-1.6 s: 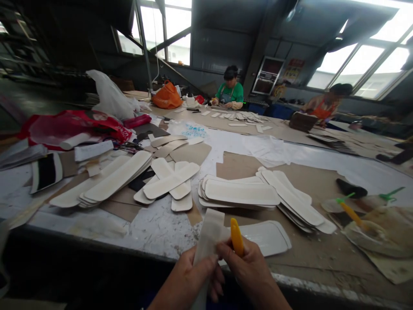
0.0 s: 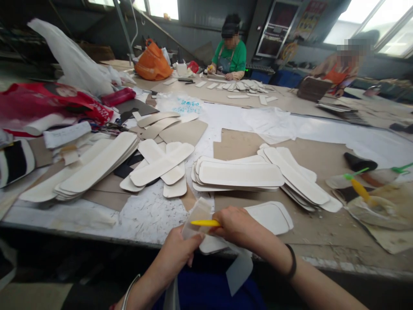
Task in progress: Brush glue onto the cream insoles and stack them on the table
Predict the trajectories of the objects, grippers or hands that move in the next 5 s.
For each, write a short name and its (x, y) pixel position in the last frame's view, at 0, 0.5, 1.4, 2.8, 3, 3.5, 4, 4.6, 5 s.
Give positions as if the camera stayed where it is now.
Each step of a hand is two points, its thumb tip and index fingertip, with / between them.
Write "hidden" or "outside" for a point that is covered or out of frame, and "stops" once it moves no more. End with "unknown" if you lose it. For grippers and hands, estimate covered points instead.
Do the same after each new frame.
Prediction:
yellow-handled glue brush: (209, 223) (290, 218) (283, 212) (309, 252) (314, 253) (340, 246) (354, 216) (251, 226) (248, 225)
bundle of white fabric strips: (195, 221) (194, 222) (196, 226) (171, 225) (172, 226) (175, 218) (187, 220) (198, 223) (198, 221)
cream insole: (253, 219) (253, 219) (253, 219) (239, 241) (242, 245) (255, 221) (300, 175) (298, 179) (298, 179)
white fabric strip: (240, 257) (240, 227) (237, 230) (237, 234) (240, 239) (253, 220) (300, 175) (298, 179) (298, 179)
left hand: (207, 231)/(199, 242) (206, 233)/(197, 244) (208, 234)/(198, 247) (193, 234)/(184, 241) (193, 237)/(186, 243) (195, 223)/(192, 236) (203, 225)/(195, 243) (209, 236)/(203, 243) (208, 233)/(202, 239)
right hand: (212, 231)/(216, 229) (283, 221)/(282, 225) (282, 216)/(285, 218) (284, 239)/(291, 257) (289, 241)/(289, 255) (317, 228)/(318, 244) (332, 199)/(339, 205) (236, 219)/(234, 225) (232, 223)/(234, 224)

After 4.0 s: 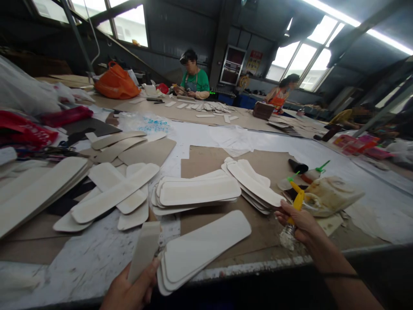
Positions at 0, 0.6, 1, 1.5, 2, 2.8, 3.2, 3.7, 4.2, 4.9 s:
yellow-handled glue brush: (294, 213) (210, 242) (209, 242) (256, 219) (214, 255) (188, 257) (201, 253) (203, 247) (177, 246) (172, 249)
bundle of white fabric strips: (145, 251) (158, 253) (159, 250) (157, 253) (151, 254) (158, 266) (161, 260) (146, 266) (146, 258) (156, 253)
white fabric strip: hidden hidden hidden hidden hidden hidden (185, 245) (200, 274) (200, 269) (202, 271)
left hand: (163, 254)/(155, 278) (169, 265)/(164, 276) (169, 261)/(164, 271) (167, 263)/(157, 282) (164, 262)/(155, 286) (173, 282)/outside (177, 272)/(185, 270) (161, 268)/(149, 294) (162, 264)/(149, 298) (171, 261)/(162, 273)
right hand: (279, 200)/(284, 205) (194, 239)/(195, 245) (193, 244)/(198, 243) (243, 219)/(246, 219) (198, 251)/(194, 252) (164, 265)/(175, 272) (184, 248)/(186, 257) (192, 262)/(205, 268) (180, 255)/(183, 255) (176, 254)/(181, 252)

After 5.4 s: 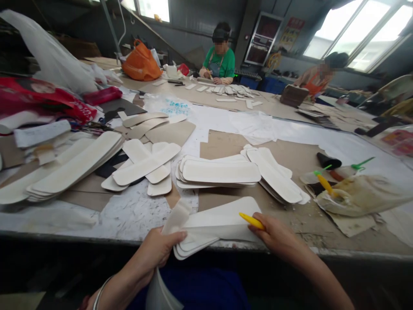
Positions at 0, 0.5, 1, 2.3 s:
yellow-handled glue brush: (254, 222) (239, 208) (238, 208) (273, 204)
white fabric strip: (218, 232) (213, 225) (212, 226) (222, 225)
right hand: (250, 225)/(249, 227) (248, 211)/(247, 209) (249, 208)/(246, 208) (257, 207)/(265, 215)

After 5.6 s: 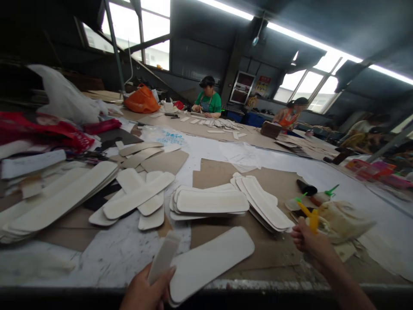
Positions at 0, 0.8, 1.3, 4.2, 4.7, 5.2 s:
yellow-handled glue brush: (313, 224) (215, 256) (235, 249) (256, 240) (190, 250) (184, 252)
bundle of white fabric strips: (163, 258) (163, 268) (164, 267) (159, 282) (161, 267) (160, 261)
white fabric strip: hidden hidden hidden (246, 289) (223, 279) (226, 283)
left hand: (175, 264)/(168, 278) (176, 274)/(169, 302) (173, 274)/(165, 302) (176, 290)/outside (176, 273)/(164, 303) (176, 270)/(165, 296)
right hand: (293, 219)/(295, 229) (196, 259)/(202, 259) (217, 248)/(221, 251) (237, 243)/(243, 253) (189, 267)/(200, 268) (186, 266)/(192, 263)

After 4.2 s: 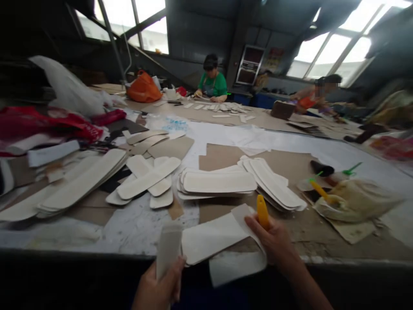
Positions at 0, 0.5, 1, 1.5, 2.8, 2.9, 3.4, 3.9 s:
yellow-handled glue brush: (263, 215) (197, 226) (192, 228) (191, 230) (241, 216) (241, 216) (262, 215) (255, 223)
bundle of white fabric strips: (169, 251) (171, 239) (170, 235) (175, 233) (172, 238) stops
white fabric strip: (252, 258) (229, 250) (232, 253) (233, 253) (215, 237) stops
left hand: (185, 258)/(178, 279) (184, 244)/(176, 269) (184, 242)/(176, 263) (190, 239)/(182, 252) (186, 245)/(176, 265) (187, 246)/(177, 264) (187, 245)/(178, 264) (182, 247)/(177, 255)
right hand: (243, 218)/(249, 228) (197, 240)/(208, 241) (195, 239)/(200, 238) (195, 241)/(199, 237) (245, 221)/(248, 221) (244, 222)/(247, 221) (260, 215)/(260, 222) (260, 227)/(254, 223)

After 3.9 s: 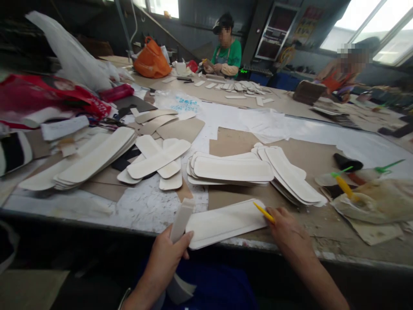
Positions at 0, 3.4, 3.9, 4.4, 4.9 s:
yellow-handled glue brush: (266, 214) hidden hidden (317, 221) (243, 215)
bundle of white fabric strips: (181, 222) (189, 215) (188, 216) (187, 216) (184, 218)
white fabric strip: (226, 223) (300, 176) stops
left hand: (192, 231)/(187, 237) (203, 219)/(199, 232) unknown

